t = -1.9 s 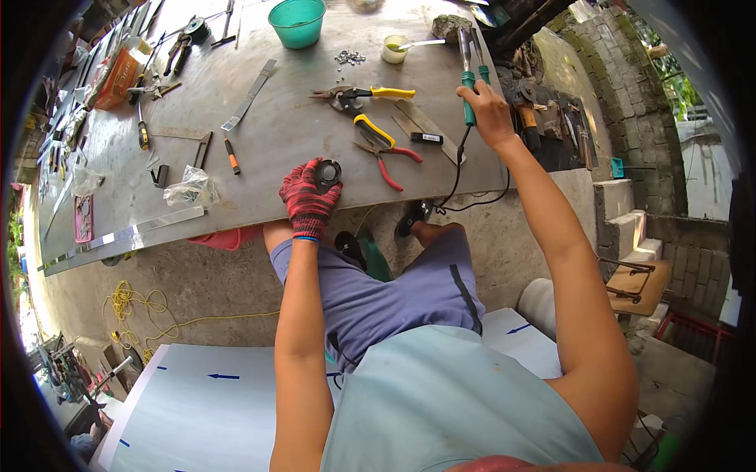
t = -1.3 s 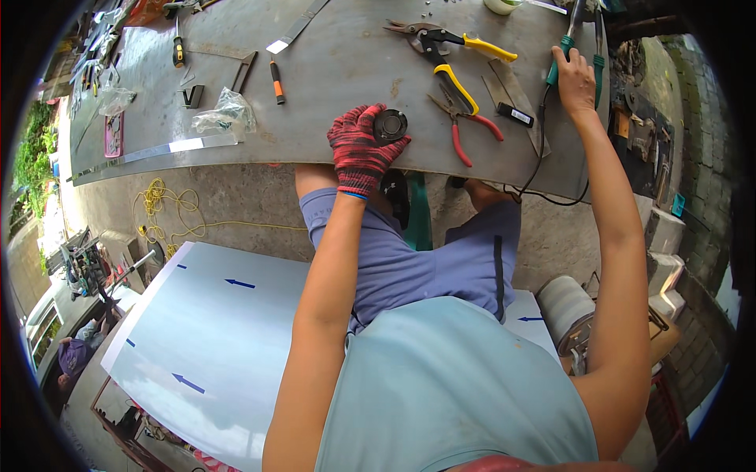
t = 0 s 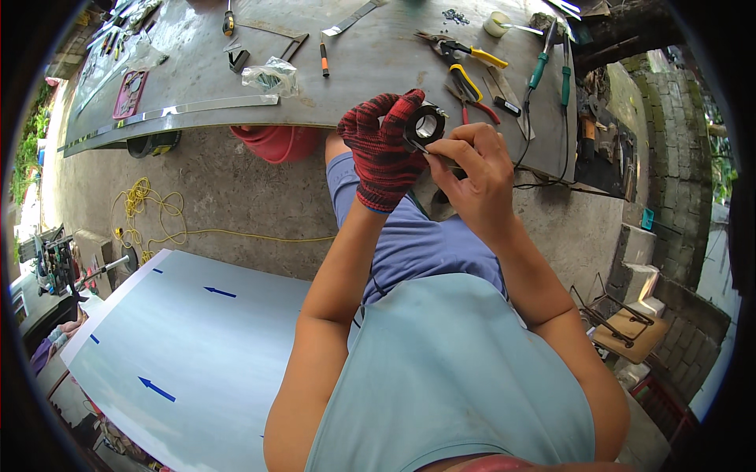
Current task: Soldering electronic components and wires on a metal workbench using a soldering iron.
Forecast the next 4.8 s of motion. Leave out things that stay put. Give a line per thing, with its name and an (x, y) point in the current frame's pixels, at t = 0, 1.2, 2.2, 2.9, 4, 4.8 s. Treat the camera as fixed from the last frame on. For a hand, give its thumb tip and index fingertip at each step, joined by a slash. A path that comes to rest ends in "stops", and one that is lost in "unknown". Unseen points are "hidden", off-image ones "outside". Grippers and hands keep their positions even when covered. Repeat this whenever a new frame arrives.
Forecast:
black ring-shaped part: (426, 124) (429, 130) (351, 109) (206, 76) (217, 76) (217, 76)
left hand: (428, 136)/(419, 95) (431, 133)/(420, 102) (372, 118)/(336, 94) (222, 72)/(195, 74) (313, 126)/(305, 114) (348, 161)/(341, 147)
right hand: (432, 160)/(436, 150) (459, 125)/(467, 115) (452, 124)/(455, 116) (422, 111)/(424, 105) (400, 158)/(404, 153) (475, 126)/(489, 108)

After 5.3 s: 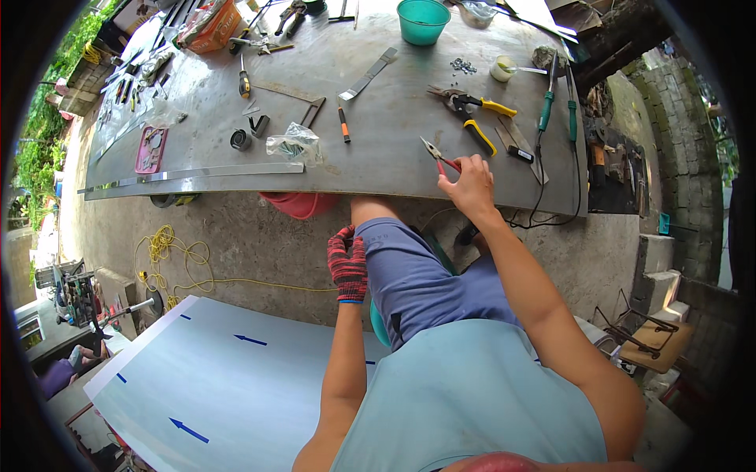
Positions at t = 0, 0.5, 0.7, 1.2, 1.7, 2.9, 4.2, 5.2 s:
red-handled long-nose pliers: (441, 158) (358, 72) (350, 83) stops
yellow-handled tin snips: (468, 109) (468, 109) (468, 109) (472, 107) (351, 44) (341, 57) stops
left hand: (359, 239)/(352, 230) (348, 247)/(342, 238) (342, 250)/(337, 241) (351, 233)/(347, 224) (337, 254)/(333, 247) (279, 214)/(271, 208) (282, 97)/(275, 88) (350, 98)/(336, 93)
right hand: (443, 179)/(457, 166) (357, 90)/(376, 77) (376, 92)/(393, 72) (477, 132)/(486, 127) (363, 63)/(373, 55) (407, 148)/(398, 133) (408, 157)/(402, 140) (489, 217)/(486, 212)

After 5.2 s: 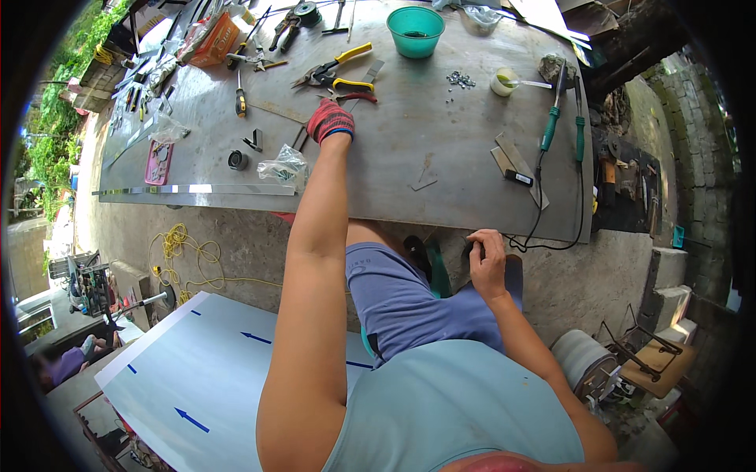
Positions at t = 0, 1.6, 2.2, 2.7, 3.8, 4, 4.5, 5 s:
red-handled long-nose pliers: (339, 98) (295, 103) stops
creased shiny metal strip: (364, 85) (358, 92) (471, 210) (470, 265) (362, 255) (329, 259) hidden hidden
left hand: (343, 113)/(330, 108) (345, 118)/(333, 114) (422, 258)/(424, 232) (472, 284)/(480, 257) (363, 267)/(370, 258) (327, 265)/(335, 255) (306, 275)/(310, 269) (288, 264)/(290, 259)
right hand: (477, 243)/(474, 238) (468, 243)/(464, 240) (486, 237)/(478, 224) (471, 281)/(466, 268) (403, 200)/(403, 193) (349, 161)/(352, 155) (295, 118)/(315, 91) (298, 97)/(306, 96)

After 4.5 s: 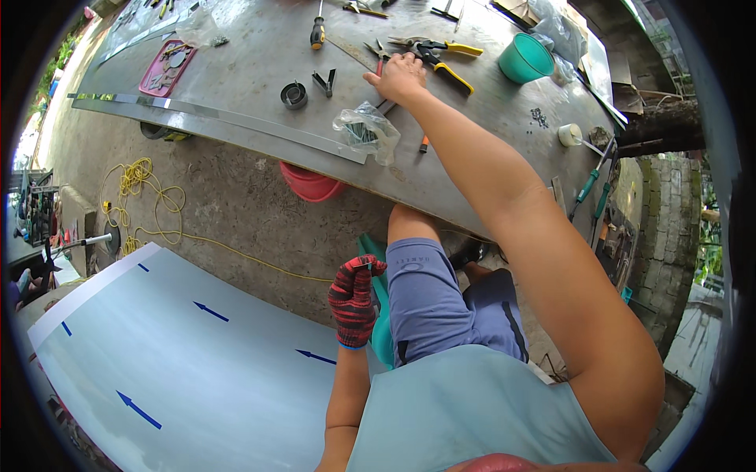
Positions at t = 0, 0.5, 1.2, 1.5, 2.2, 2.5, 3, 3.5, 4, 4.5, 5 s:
red-handled long-nose pliers: (384, 58) (413, 61) (504, 354) (520, 364) (527, 366) (528, 364) (528, 366) (528, 365) (528, 367) (528, 361) (498, 383)
creased shiny metal strip: hidden hidden (453, 316) (473, 331) (477, 325) (483, 328) (472, 327) (477, 332) (476, 332) (474, 329) (455, 311)
left hand: (366, 266)/(370, 260) (354, 249)/(359, 244) (452, 315)/(462, 314) (481, 335)/(489, 326) (465, 348)/(485, 299) (487, 343)/(498, 315) (479, 332)/(490, 326) (486, 338)/(494, 331) (486, 339)/(493, 331) (482, 336)/(490, 327) (451, 300)/(458, 285)
right hand: (367, 77)/(397, 60) (416, 59)/(412, 62) (517, 336)/(485, 346) (527, 343)/(497, 357) (533, 346)/(505, 360) (533, 343)/(506, 357) (535, 345)/(504, 358) (534, 345)/(506, 359) (534, 346)/(504, 358) (536, 341)/(511, 354) (507, 358)/(467, 374)

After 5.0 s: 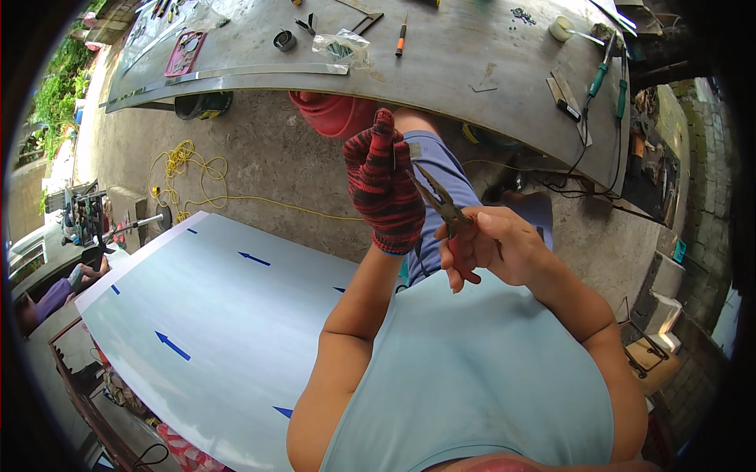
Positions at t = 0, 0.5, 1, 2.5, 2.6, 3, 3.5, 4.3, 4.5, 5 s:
red-handled long-nose pliers: (452, 218) (432, 222) (429, 223) (486, 229) (488, 230) (487, 223) (488, 225) (528, 157) (526, 157) (465, 180)
creased shiny metal strip: (405, 151) (397, 153) (392, 153) (434, 167) (437, 165) (440, 158) (436, 159) (445, 171) (458, 184) (440, 195)
left hand: (405, 146)/(389, 113) (422, 156)/(400, 122) (428, 168)/(401, 131) (438, 201)/(440, 191) (439, 198)/(440, 189) (439, 189)/(441, 181) (442, 192)/(441, 182) (361, 144)/(360, 129) (375, 151)/(380, 136) (449, 209)/(441, 174)
right hand: (484, 211)/(441, 236) (463, 218)/(421, 241) (459, 216)/(423, 240) (505, 221)/(479, 248) (506, 221)/(480, 249) (505, 217)/(478, 241) (508, 218)/(478, 240) (506, 186)/(512, 157) (499, 192)/(505, 160) (454, 203)/(460, 176)

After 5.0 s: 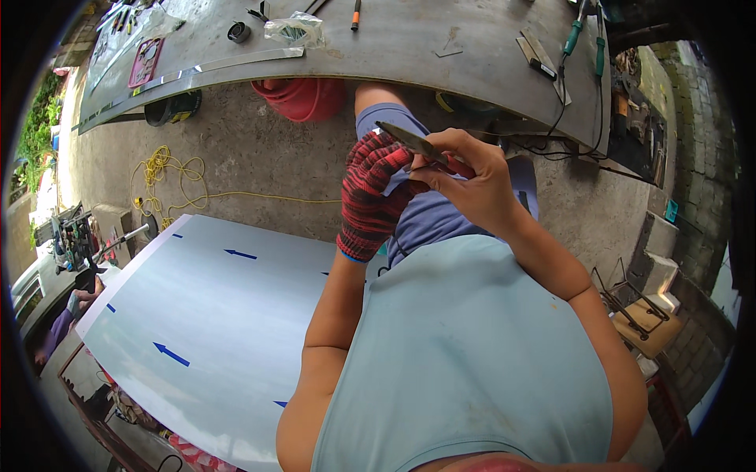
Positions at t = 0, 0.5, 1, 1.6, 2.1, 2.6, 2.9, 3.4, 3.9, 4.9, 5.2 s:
red-handled long-nose pliers: (426, 149) (464, 158) (476, 144) (485, 37) (419, 16) stops
creased shiny metal strip: (404, 169) (380, 121) (394, 135) (396, 166) (413, 148) (463, 130) (502, 144) (521, 135) (533, 140) (540, 132) (538, 130)
thin narrow metal sliver: (448, 41) (448, 41) (448, 41) (448, 41) (448, 41) (448, 41) (448, 41) (448, 41) (448, 41) (464, 55) (491, 92)
left hand: (418, 182)/(403, 146) (398, 160)/(397, 159) (384, 161)/(379, 152) (333, 146)/(335, 120) (344, 123)/(348, 100) (409, 89)/(434, 71) (475, 118)/(474, 100) (433, 64)/(422, 47) (456, 81)/(450, 65) (453, 63)/(453, 50) (477, 91)/(479, 82)
right hand: (419, 175)/(421, 146) (464, 173)/(466, 142) (478, 162)/(476, 133) (484, 53)/(490, 33) (419, 31)/(429, 8) (479, 153)/(476, 153) (507, 161)/(507, 160) (524, 152)/(523, 148) (562, 147)/(568, 136) (571, 142)/(572, 131) (569, 136)/(569, 125)

